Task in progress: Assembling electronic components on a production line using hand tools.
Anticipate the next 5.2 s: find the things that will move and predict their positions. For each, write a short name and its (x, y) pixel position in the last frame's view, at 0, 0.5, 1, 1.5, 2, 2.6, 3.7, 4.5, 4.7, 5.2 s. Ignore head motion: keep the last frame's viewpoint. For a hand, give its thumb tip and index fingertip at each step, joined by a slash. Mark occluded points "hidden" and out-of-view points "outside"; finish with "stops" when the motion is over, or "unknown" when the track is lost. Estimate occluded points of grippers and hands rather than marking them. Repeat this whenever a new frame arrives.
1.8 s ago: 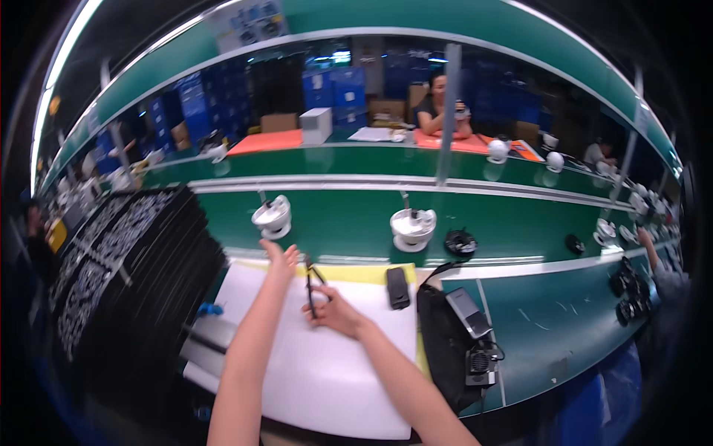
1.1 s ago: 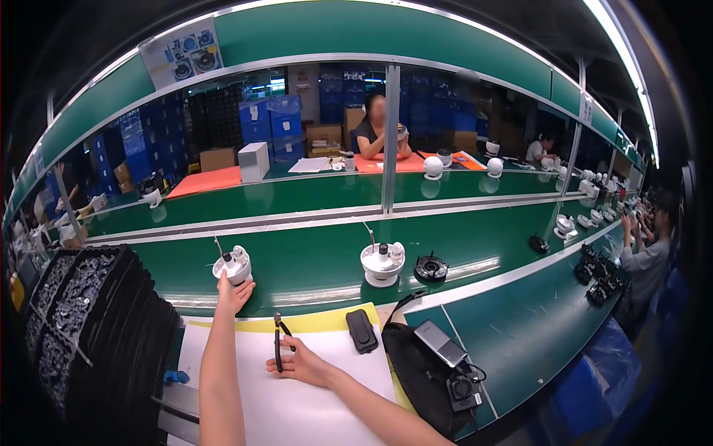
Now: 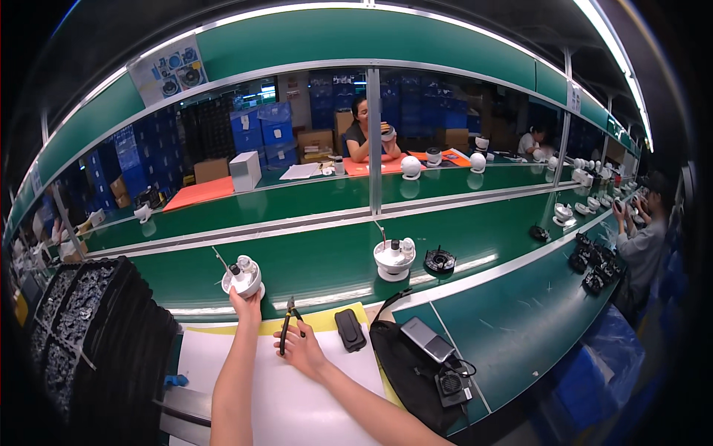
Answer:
black and yellow cutting pliers: (292, 318) (331, 313) (331, 315) (326, 312) (334, 301) (344, 321) (348, 345) (353, 350) stops
white dome camera housing with wires: (242, 281) (280, 342) (317, 373) (313, 375) (319, 379) (315, 382) (301, 399) stops
left hand: (230, 285)/(240, 278) (254, 351)/(268, 340) (277, 381)/(309, 376) (283, 372)/(276, 363) (288, 357)/(289, 357) (297, 346)/(299, 347) (284, 353)/(290, 355) (285, 361)/(290, 356) stops
right hand: (298, 322)/(281, 329) (342, 306)/(319, 314) (343, 304)/(321, 314) (341, 306)/(318, 315) (352, 338)/(338, 299) (345, 336)/(336, 328) (339, 363)/(343, 351) stops

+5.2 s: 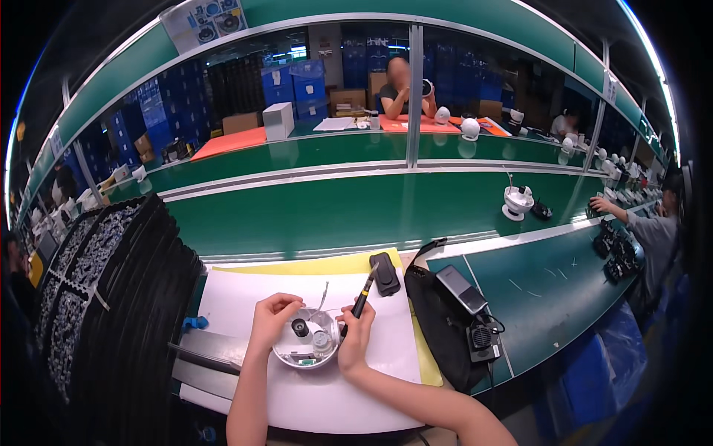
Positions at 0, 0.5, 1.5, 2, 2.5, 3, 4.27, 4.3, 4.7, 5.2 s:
black and yellow cutting pliers: (362, 298) (354, 304) (370, 280) (384, 269) (348, 302) (345, 303) (373, 276) (378, 276) (376, 309) (371, 305)
left hand: (298, 305)/(300, 302) (300, 299)/(303, 294) (304, 297)/(307, 295) (303, 299)/(306, 298) (306, 302)/(309, 299) (305, 300)/(309, 297) (239, 308)/(243, 307) (237, 338)/(241, 336) (345, 436)/(348, 431) (285, 402)/(282, 386)
right hand: (348, 313)/(355, 301) (340, 321)/(353, 306) (375, 312)/(387, 278) (402, 299)/(402, 267) (374, 315)/(369, 285) (371, 314)/(368, 285) (391, 298)/(389, 281) (396, 298)/(393, 280) (383, 334)/(378, 320) (368, 328)/(373, 317)

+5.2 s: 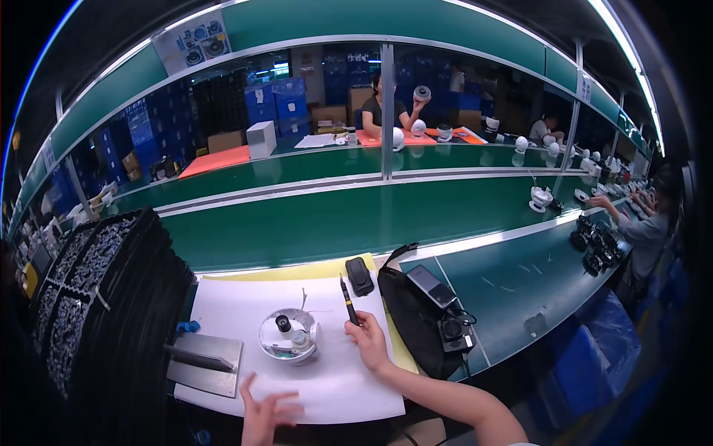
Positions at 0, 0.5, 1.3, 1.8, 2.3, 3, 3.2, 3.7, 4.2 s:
black and yellow cutting pliers: (349, 304) (355, 307) (352, 309) (362, 299) (354, 302) (329, 285) (329, 283) (319, 284) (318, 284)
white dome camera housing with wires: (289, 336) (292, 322) (308, 227) (349, 220) stops
left hand: (272, 394)/(270, 381) (266, 324)/(283, 319) (290, 226)/(293, 224) (292, 257)/(301, 262) (311, 290)/(317, 295) (317, 303)/(329, 299) (321, 302)/(331, 296) (320, 303)/(330, 304) (321, 301)/(328, 307)
right hand: (346, 325)/(351, 316) (349, 322)/(352, 316) (349, 320)/(347, 319) (360, 312)/(354, 314) (348, 311)/(347, 314) (334, 297)/(332, 294) (334, 300)/(334, 293) (332, 302)/(329, 293) (330, 302)/(326, 294)

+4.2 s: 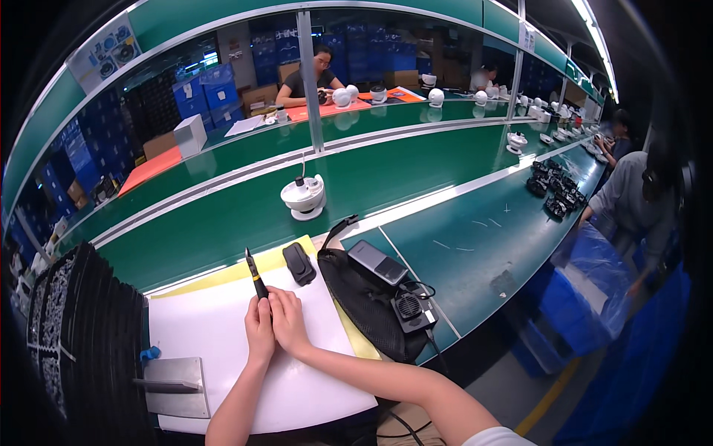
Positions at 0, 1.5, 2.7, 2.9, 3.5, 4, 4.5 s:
black and yellow cutting pliers: (257, 281) (275, 289) (264, 289) (263, 290) (261, 299) stops
left hand: (263, 299)/(273, 304) (332, 422)/(336, 418) outside outside outside outside outside
right hand: (273, 298)/(269, 289) (278, 286)/(268, 296) (255, 300)/(254, 304) (254, 304)/(254, 306) (254, 308)/(249, 314) stops

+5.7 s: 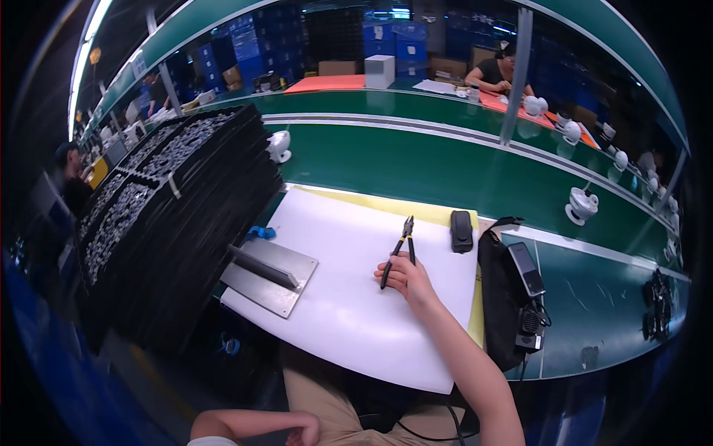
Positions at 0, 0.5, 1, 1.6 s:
black and yellow cutting pliers: (403, 244) (404, 245) (409, 241) (374, 210)
right hand: (396, 256)/(392, 259) (414, 246)/(391, 257) (416, 248)/(401, 254) (389, 208)/(370, 220)

